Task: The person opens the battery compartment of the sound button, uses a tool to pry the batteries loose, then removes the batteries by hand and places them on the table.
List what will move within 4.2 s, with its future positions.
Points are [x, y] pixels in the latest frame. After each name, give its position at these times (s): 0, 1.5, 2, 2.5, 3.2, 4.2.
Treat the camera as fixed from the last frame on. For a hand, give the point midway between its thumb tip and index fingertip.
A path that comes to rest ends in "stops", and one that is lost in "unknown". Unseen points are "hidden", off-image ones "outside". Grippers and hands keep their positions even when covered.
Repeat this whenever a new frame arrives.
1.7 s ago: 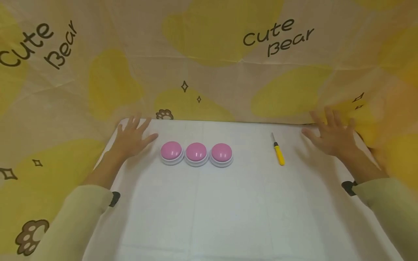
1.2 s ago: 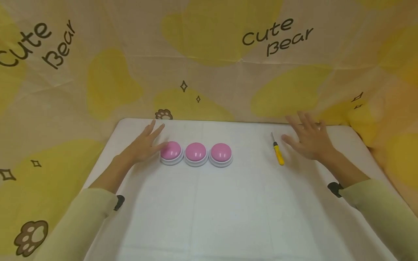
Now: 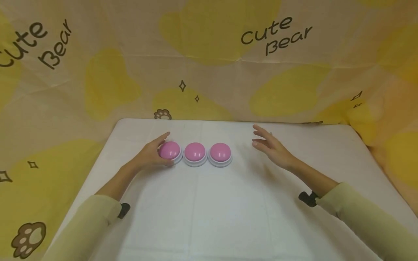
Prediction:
pink and white sound button: [170, 152] [181, 141] [194, 147] [204, 151] [206, 155] [213, 165]
left hand: [168, 148] [177, 134] [194, 144] [202, 152] [206, 154] [210, 164]
right hand: [251, 134] [240, 139] [235, 142] [227, 149] [221, 155] [219, 165]

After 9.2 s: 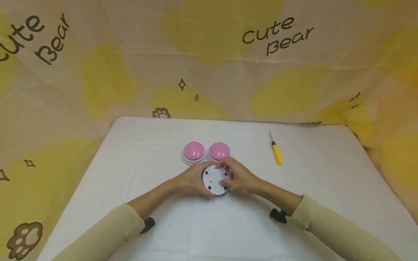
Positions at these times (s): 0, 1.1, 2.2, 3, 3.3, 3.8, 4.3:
white battery cover: hidden [217, 174] [246, 154] [251, 147] stops
right hand: [216, 175] [220, 172] [251, 152] [255, 145] [253, 144] [252, 145] [264, 137]

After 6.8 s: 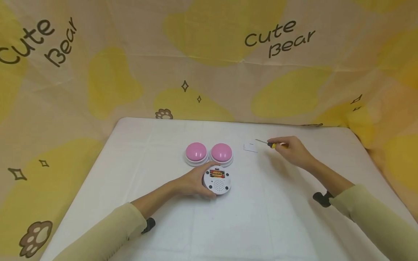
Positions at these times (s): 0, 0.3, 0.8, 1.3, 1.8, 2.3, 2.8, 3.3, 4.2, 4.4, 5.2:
yellow-handled screwdriver: [273, 145] [266, 150] [258, 158] [251, 164] [246, 169] stops
right hand: [270, 144] [260, 152] [253, 161] [246, 167] [241, 173] stops

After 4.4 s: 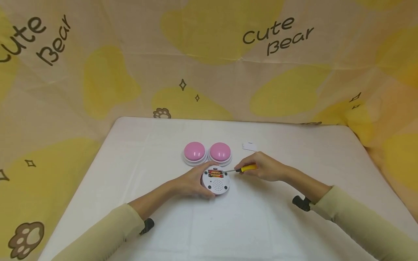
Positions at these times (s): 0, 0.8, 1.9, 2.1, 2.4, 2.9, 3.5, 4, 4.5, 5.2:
left hand: [215, 180] [215, 180] [214, 180] [215, 181] [215, 181] [214, 181] [215, 181] [216, 180] [213, 182] [207, 183]

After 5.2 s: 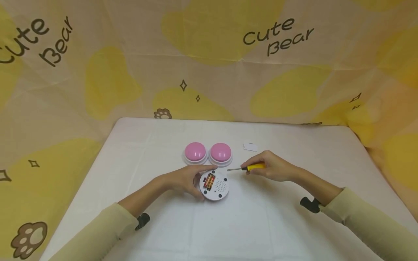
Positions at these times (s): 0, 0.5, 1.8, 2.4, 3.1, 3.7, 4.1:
yellow-handled screwdriver: [248, 167] [247, 169] [241, 181] [242, 182] stops
left hand: [208, 184] [206, 184] [213, 183] [214, 182] [216, 185] [220, 187] [220, 187]
right hand: [243, 171] [242, 173] [237, 184] [238, 186] stops

